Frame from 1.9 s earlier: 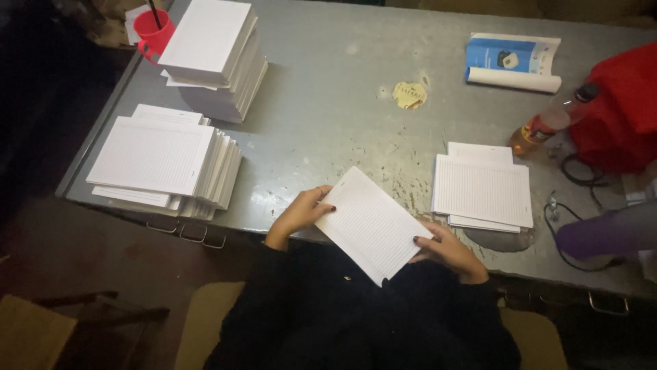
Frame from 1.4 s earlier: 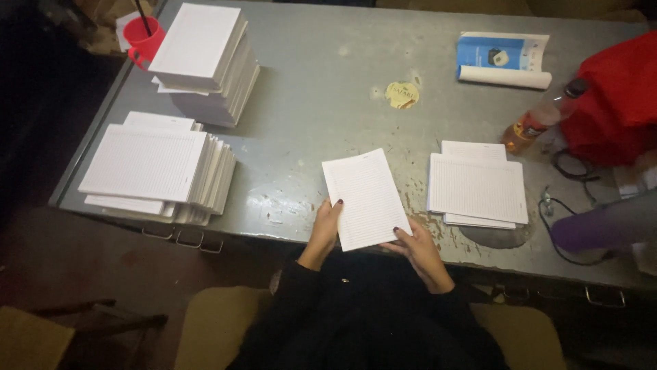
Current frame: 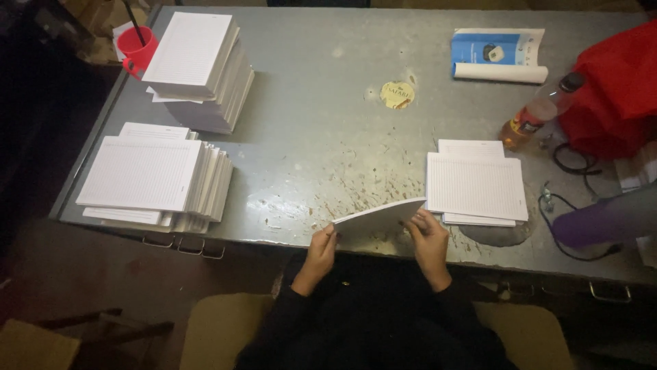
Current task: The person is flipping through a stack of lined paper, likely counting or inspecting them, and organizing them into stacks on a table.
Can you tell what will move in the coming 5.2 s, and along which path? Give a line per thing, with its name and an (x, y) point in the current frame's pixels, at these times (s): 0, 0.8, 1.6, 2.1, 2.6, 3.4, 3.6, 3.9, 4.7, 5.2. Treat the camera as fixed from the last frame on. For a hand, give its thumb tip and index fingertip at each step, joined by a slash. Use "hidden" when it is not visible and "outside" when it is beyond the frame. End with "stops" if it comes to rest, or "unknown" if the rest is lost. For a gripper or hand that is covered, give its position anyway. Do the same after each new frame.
stack of lined paper: (379, 219) (381, 223) (371, 219) (366, 223) (359, 222) (357, 214) stops
left hand: (335, 234)/(346, 225) (340, 229)/(353, 217) (362, 202)/(367, 197) (368, 207)/(374, 204) (375, 205)/(380, 203) (381, 212)/(377, 199) (382, 213)/(378, 200) (381, 211)/(378, 199) (375, 201)/(378, 191) (381, 205)/(379, 198)
right hand: (408, 224)/(411, 209) (405, 226)/(403, 214) (386, 236)/(394, 220) (391, 209)/(395, 193) (384, 209)/(384, 187) (384, 212)/(391, 193) stops

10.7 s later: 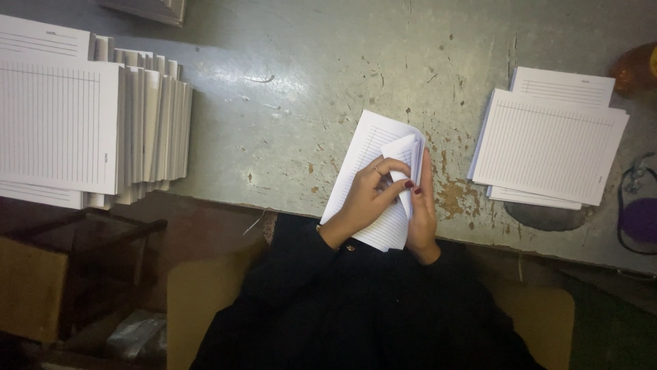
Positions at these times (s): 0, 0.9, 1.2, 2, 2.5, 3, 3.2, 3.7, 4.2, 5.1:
left hand: (409, 180)/(409, 172) (414, 182)/(414, 173) (411, 183)/(411, 174) (409, 180)/(411, 173) (408, 180)/(409, 174) (399, 175)/(389, 159) (398, 175)/(406, 176) (414, 181)/(410, 173) (410, 181)/(408, 175) (412, 182)/(409, 180)

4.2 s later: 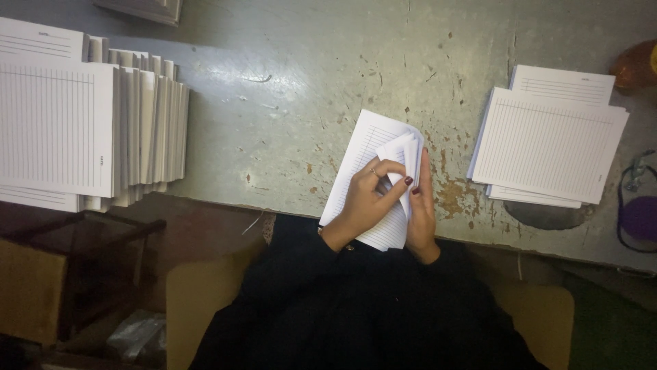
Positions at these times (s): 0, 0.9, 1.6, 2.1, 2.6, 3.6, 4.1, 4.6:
left hand: (409, 181)/(406, 175) (411, 183)/(408, 181) (410, 182)/(407, 179) (408, 182)/(408, 175) (409, 180)/(407, 177) (409, 180)/(408, 175) (404, 177)/(403, 161) (412, 183)/(409, 181)

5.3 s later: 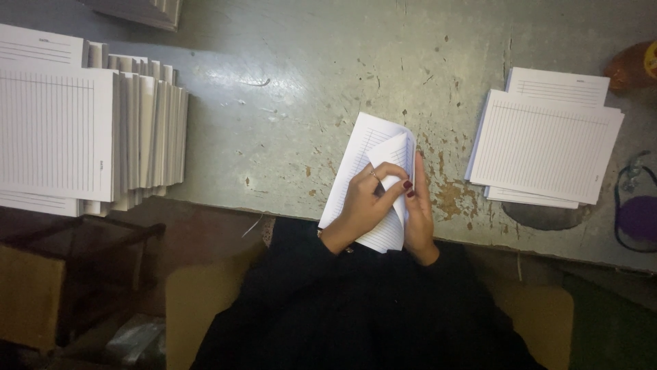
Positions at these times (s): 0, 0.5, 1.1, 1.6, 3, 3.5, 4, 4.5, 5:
stack of lined paper: (369, 182) (368, 182) (368, 183) (367, 182) (385, 202) (387, 233) (387, 233) (390, 236) (382, 214)
thin batch of lined paper: hidden hidden hidden hidden (375, 183) (375, 200) (394, 184) (487, 161) (544, 136)
left hand: (407, 183)/(405, 181) (403, 181)/(404, 177) (408, 185)/(404, 181) (409, 184)/(402, 178) (380, 176)/(388, 171) (347, 210)/(335, 178) (344, 200)/(352, 185) (399, 215)/(405, 194) (382, 203)/(391, 184)
right hand: (411, 191)/(421, 156) (413, 189)/(423, 157) (411, 191)/(422, 158) (406, 191)/(415, 156) (396, 209)/(417, 169) (412, 216)/(414, 205) (427, 197)/(423, 185) (515, 193)/(548, 176) (565, 155)/(589, 143)

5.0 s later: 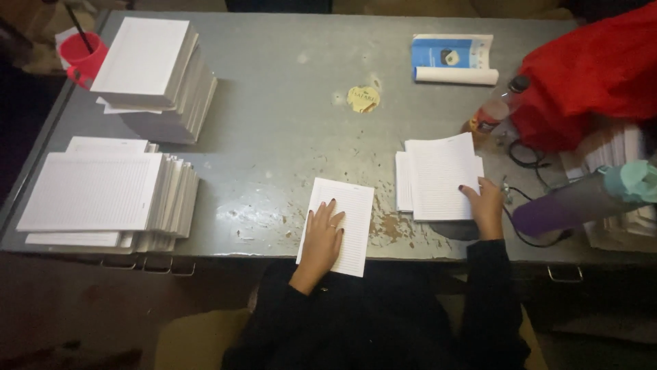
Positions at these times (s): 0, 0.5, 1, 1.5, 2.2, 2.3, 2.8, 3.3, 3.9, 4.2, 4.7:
stack of lined paper: (337, 226) (337, 228) (341, 230) (329, 227) (322, 222) (321, 220) (335, 217) (341, 222) (343, 225) (327, 223) (325, 216)
left hand: (340, 230)/(344, 215) (342, 233)/(344, 216) (343, 242)/(347, 222) (338, 221)/(340, 208) (343, 206)/(342, 200) (344, 205)/(346, 201) (346, 212)/(348, 206) (336, 217)/(339, 206) (340, 219)/(340, 204) (343, 213)/(345, 208) (352, 222)/(345, 216)
right hand: (459, 186)/(472, 177) (436, 209)/(441, 213) (359, 245)/(367, 237) (359, 237)/(352, 218) (356, 245)/(347, 222) (358, 247)/(350, 222) (365, 224)/(364, 210) (363, 222)/(369, 218) (368, 223)/(370, 218) (352, 232)/(355, 217) (345, 225)/(345, 200)

